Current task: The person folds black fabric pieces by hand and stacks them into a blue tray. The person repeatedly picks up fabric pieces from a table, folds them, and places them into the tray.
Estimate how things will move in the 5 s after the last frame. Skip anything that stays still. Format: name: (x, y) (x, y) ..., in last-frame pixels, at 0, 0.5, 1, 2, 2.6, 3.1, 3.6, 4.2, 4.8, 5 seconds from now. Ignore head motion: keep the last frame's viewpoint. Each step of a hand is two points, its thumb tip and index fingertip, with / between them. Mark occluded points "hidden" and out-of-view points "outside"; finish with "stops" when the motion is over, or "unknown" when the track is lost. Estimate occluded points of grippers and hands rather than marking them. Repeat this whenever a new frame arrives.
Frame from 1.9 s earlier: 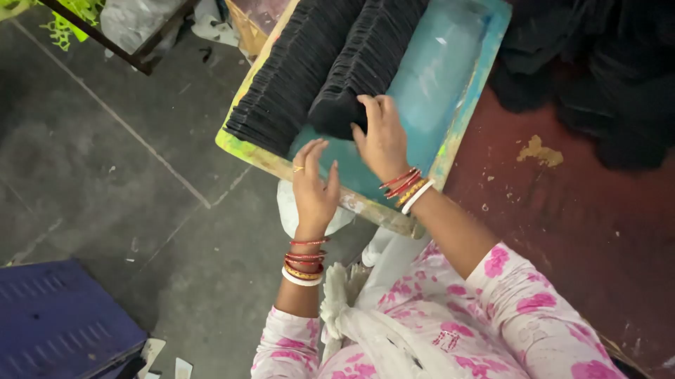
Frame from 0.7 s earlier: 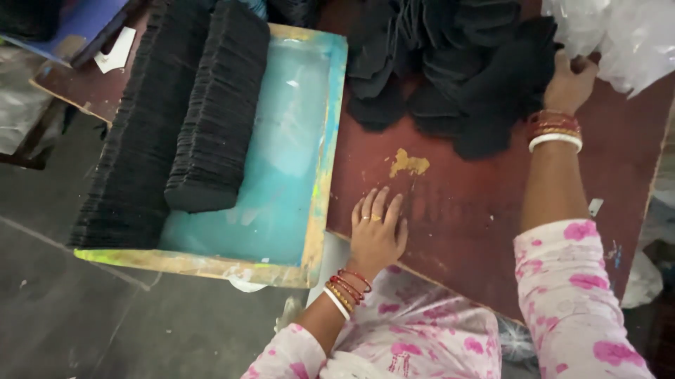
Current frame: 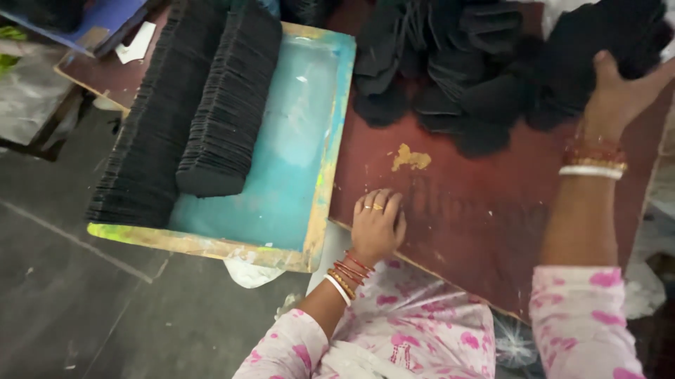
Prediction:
stack of black fabric pieces: (603, 47) (401, 216) (386, 217) (383, 203) (405, 238) (377, 214) (368, 210) (379, 208) stops
left hand: (403, 214)/(400, 193) (357, 200)/(376, 183) (354, 202)/(379, 196) (353, 202)/(364, 189) (362, 223)/(387, 208) (359, 221)/(368, 201) (358, 223)/(362, 200) (375, 220)/(372, 197) (361, 213)/(370, 197) (360, 212)/(371, 196)
right hand: (601, 67)/outside (420, 216)/(435, 180) (427, 224)/(443, 199) (438, 250)/(440, 230) (406, 230)/(388, 177) (396, 227)/(410, 208) (442, 208)/(448, 199) (378, 243)/(385, 211) (451, 223)/(468, 197) (437, 223)/(455, 201)

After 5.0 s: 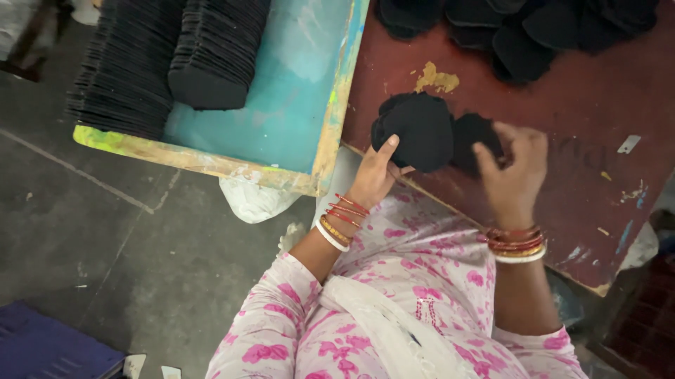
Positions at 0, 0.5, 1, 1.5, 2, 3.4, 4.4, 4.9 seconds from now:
right hand: (479, 149)/(502, 125) (444, 163)/(437, 142) (477, 168)/(485, 144) (422, 147)/(419, 111) (424, 148)/(439, 140) (462, 142)/(470, 137) (508, 143)/(524, 127) (445, 144)/(462, 141)

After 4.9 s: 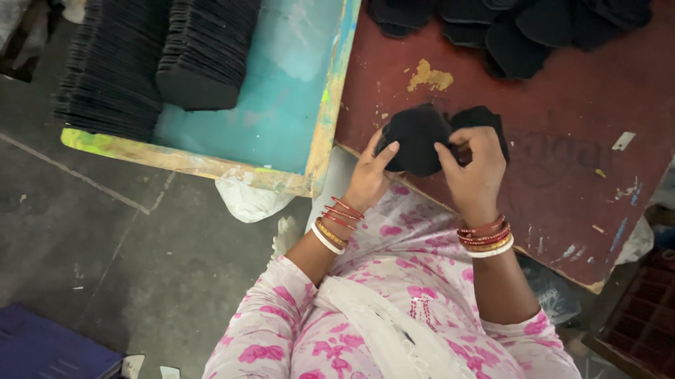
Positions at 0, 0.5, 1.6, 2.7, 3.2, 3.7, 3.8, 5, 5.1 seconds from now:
stack of black fabric pieces: (416, 139) (411, 136) (414, 135) (420, 136) (411, 131) (425, 138) (422, 136) (439, 140) (458, 136)
left hand: (394, 144)/(399, 125) (389, 140)/(396, 122) (396, 141)/(400, 125) (401, 143)/(405, 127) (390, 141)/(394, 127) (412, 164)/(414, 138) (406, 157)/(412, 142) (414, 165)/(425, 149) (418, 165)/(427, 144)
right hand: (439, 144)/(455, 141) (491, 140)/(523, 113) (475, 143)/(496, 128) (458, 146)/(464, 141) (494, 144)/(514, 124) (421, 154)/(444, 133) (418, 163)/(435, 135) (461, 149)/(472, 136) (474, 146)/(485, 132)

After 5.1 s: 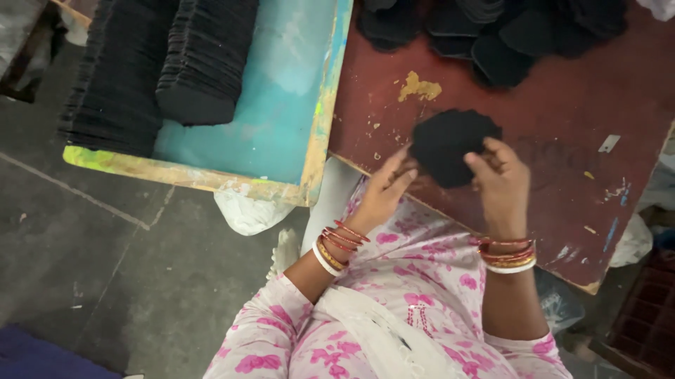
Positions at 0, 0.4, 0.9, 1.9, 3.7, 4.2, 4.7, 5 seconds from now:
stack of black fabric pieces: (451, 147) (475, 138) stops
bunch of black fabric pieces: (510, 47) (510, 47) (511, 51) (513, 58) hidden hidden (444, 97) (419, 127)
left hand: (414, 175)/(423, 156) (401, 144)/(401, 117) (403, 150)/(406, 130) (405, 156)/(411, 145) (416, 151)/(415, 138) (416, 144)/(413, 135) (399, 106)/(420, 99) (367, 116)/(406, 113)
right hand: (468, 157)/(478, 143) (524, 97)/(535, 82) (554, 78)/(540, 65) (504, 100)/(504, 91) unknown

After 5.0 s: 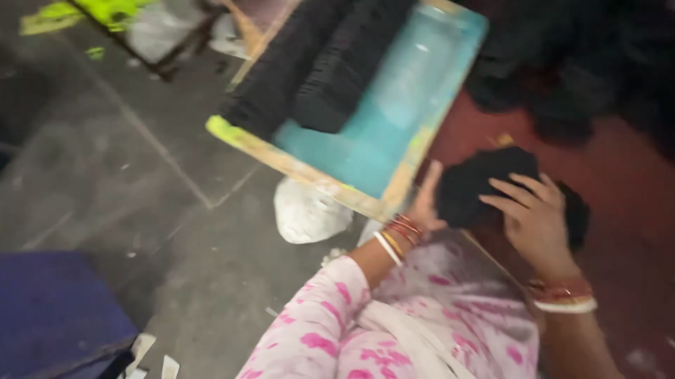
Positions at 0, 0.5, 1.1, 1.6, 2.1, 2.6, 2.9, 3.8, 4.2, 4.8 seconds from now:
bunch of black fabric pieces: (485, 186) (486, 190) (485, 196) (480, 192) (479, 187) (475, 177) (478, 179) (479, 174) (483, 176) (492, 176)
left hand: (436, 164)/(474, 172) (462, 190)/(471, 170) (464, 196)/(471, 172) (458, 186)/(465, 170) (458, 184)/(464, 168) (453, 179)/(462, 164) (454, 180)/(465, 168) (452, 189)/(466, 187) stops
right hand: (508, 208)/(484, 197) (514, 218)/(496, 215) (534, 204)/(539, 199) (575, 223)/(578, 211) (490, 207)/(511, 186) (606, 230)/(601, 214) (565, 204)/(560, 185) (494, 206)/(497, 191) (553, 204)/(578, 184) (508, 198)/(537, 178)

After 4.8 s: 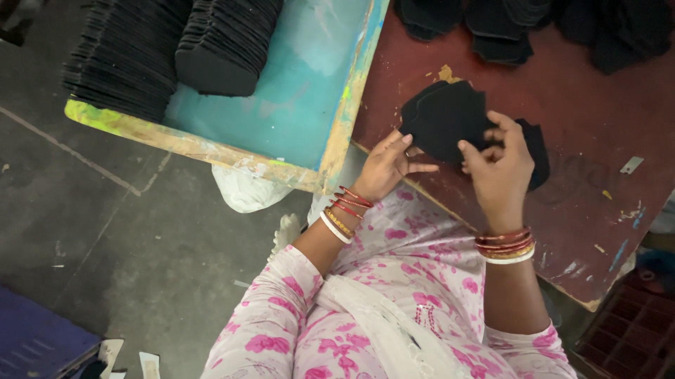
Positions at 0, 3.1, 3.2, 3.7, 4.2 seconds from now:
stack of black fabric pieces: (522, 154) (496, 194) (494, 190) (488, 186) (487, 191)
left hand: (407, 137)/(418, 134) (474, 198)/(480, 124) (474, 192)/(477, 117) (467, 190)/(476, 122) (467, 189)/(469, 131)
right hand: (463, 144)/(490, 116) (485, 156)/(505, 101) (470, 169)/(487, 118) (474, 172)/(494, 119) (472, 177)/(483, 130)

